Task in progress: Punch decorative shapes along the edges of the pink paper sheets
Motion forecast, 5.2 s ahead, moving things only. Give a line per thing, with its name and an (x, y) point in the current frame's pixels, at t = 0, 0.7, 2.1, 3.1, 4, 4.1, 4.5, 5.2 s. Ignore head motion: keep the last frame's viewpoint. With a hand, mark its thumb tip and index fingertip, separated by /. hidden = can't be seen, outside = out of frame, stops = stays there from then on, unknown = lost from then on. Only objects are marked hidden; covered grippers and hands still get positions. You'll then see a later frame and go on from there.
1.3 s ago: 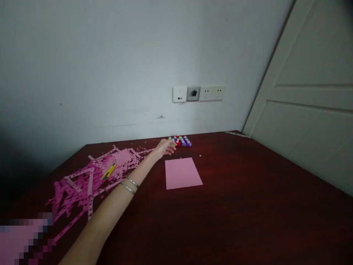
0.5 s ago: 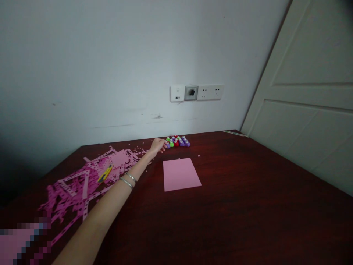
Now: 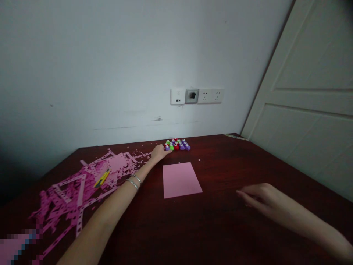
purple craft punch: (167, 148) (167, 148) (172, 150) (174, 157) (174, 157) (173, 158) stops
left hand: (172, 151)/(165, 151) (171, 150)/(164, 149) (169, 151)/(174, 150) (171, 157)/(178, 152) (165, 169)/(163, 167) (166, 170)/(163, 166) stops

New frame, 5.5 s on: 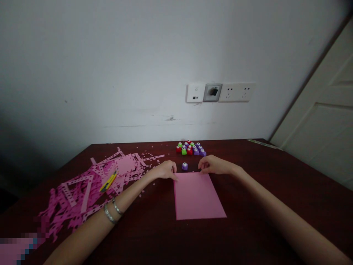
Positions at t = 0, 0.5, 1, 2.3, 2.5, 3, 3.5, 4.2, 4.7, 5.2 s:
light pink paper sheet: (197, 194) (197, 194) (198, 194) (198, 194) (199, 193) (200, 192) (200, 192) (201, 189) (201, 187) (202, 186)
left hand: (178, 181)/(175, 175) (179, 176)/(176, 176) (181, 169)/(182, 163) (178, 175)/(177, 174) (178, 175)/(177, 174) (178, 172)/(178, 173) (179, 171)/(179, 172) (176, 166)/(184, 164) (172, 167)/(183, 165) (171, 166)/(183, 165)
right hand: (201, 173)/(200, 171) (199, 176)/(199, 174) (200, 177)/(200, 174) (200, 176)/(201, 174) (200, 175)/(201, 174) (202, 172)/(203, 174) (203, 172)/(203, 173) (202, 169)/(202, 171) stops

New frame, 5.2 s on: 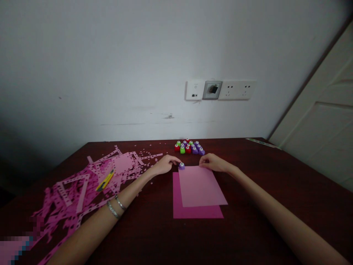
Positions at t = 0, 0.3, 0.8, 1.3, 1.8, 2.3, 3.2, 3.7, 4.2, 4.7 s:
left hand: (169, 165)/(181, 163) (169, 165)/(181, 163) (168, 165)/(181, 163) (171, 164)/(179, 161) (186, 163)/(177, 169) (184, 168)/(179, 171) (183, 168)/(179, 169) (183, 168)/(180, 169) (181, 167)/(178, 169) (184, 164)/(181, 165)
right hand: (202, 165)/(201, 168) (202, 165)/(201, 168) (202, 165)/(201, 168) (201, 164)/(203, 167) (187, 158)/(193, 166) (181, 163)/(188, 169) (179, 165)/(187, 169) unknown

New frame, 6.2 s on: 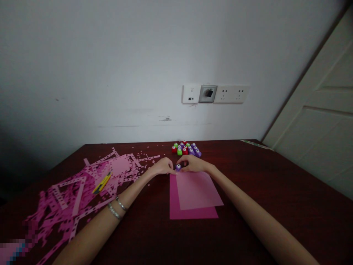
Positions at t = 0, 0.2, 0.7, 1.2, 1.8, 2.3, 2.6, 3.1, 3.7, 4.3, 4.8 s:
purple craft punch: (178, 168) (178, 167) (188, 158) (226, 159) (226, 163) stops
red craft punch: (174, 150) (174, 150) (174, 150) (174, 150) (174, 150) (174, 150) (174, 150) (174, 150) (174, 150) (174, 150) (180, 144)
left hand: (179, 174)/(172, 173) (179, 174)/(172, 173) (178, 175)/(173, 174) (177, 175)/(172, 173) (172, 179)/(170, 171) (171, 192)/(169, 178) (174, 191)/(172, 177) (166, 157)/(169, 152) (174, 152)/(175, 148) (175, 152)/(173, 150) (179, 149)/(178, 146)
right hand: (182, 171)/(176, 165) (182, 170)/(177, 166) (190, 161)/(187, 158) (226, 161)/(224, 159) (209, 190)/(202, 177) (206, 218)/(196, 194) (206, 218)/(196, 195) (203, 166)/(204, 172) (201, 160)/(203, 167) (201, 161)/(203, 167) (195, 152)/(193, 151)

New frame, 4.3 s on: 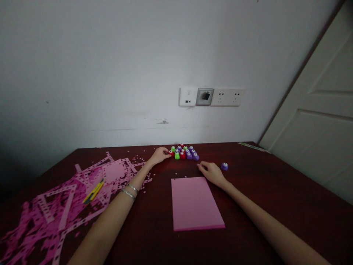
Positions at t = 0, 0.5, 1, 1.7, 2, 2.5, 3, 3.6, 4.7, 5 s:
red craft punch: (171, 154) (177, 148) (183, 153) (185, 162) (184, 161) (183, 162) (183, 162) (181, 164) (179, 172) (179, 172)
left hand: (172, 155)/(170, 154) (177, 153)/(175, 150) (183, 158)/(182, 156) (173, 159)/(173, 161) (179, 160)/(180, 163) (181, 162)/(183, 162) (180, 164)/(183, 161) (180, 166)/(181, 164) (173, 175)/(173, 172) (175, 185)/(173, 180)
right hand: (199, 165)/(201, 172) (193, 156)/(190, 155) (185, 159)/(182, 154) (187, 167)/(183, 163) (187, 166)/(182, 161) (186, 168)/(181, 162) (186, 167)/(179, 159) (182, 168)/(180, 164) (192, 174)/(190, 171) (194, 181)/(193, 178)

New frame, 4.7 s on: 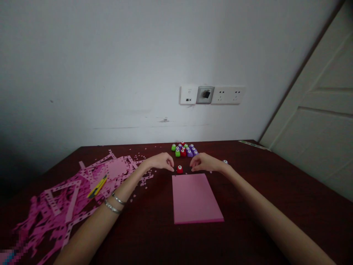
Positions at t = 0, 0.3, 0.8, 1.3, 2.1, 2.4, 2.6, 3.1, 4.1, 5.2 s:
light pink paper sheet: (195, 197) (195, 196) (195, 196) (194, 196) (194, 191) stops
left hand: (174, 172)/(174, 169) (176, 181)/(174, 176) (175, 181)/(174, 177) (176, 177)/(173, 176) (175, 173)/(173, 174) (175, 172)/(173, 173) (175, 172)/(173, 173) (175, 171)/(173, 172) (177, 160)/(172, 165) (184, 169)/(176, 171)
right hand: (192, 171)/(191, 168) (194, 178)/(193, 174) (194, 177)/(195, 175) (194, 173)/(194, 176) (194, 170)/(194, 173) (193, 169)/(194, 171) (193, 169)/(194, 171) (193, 168)/(193, 171) (188, 161)/(193, 166) (181, 170)/(184, 172)

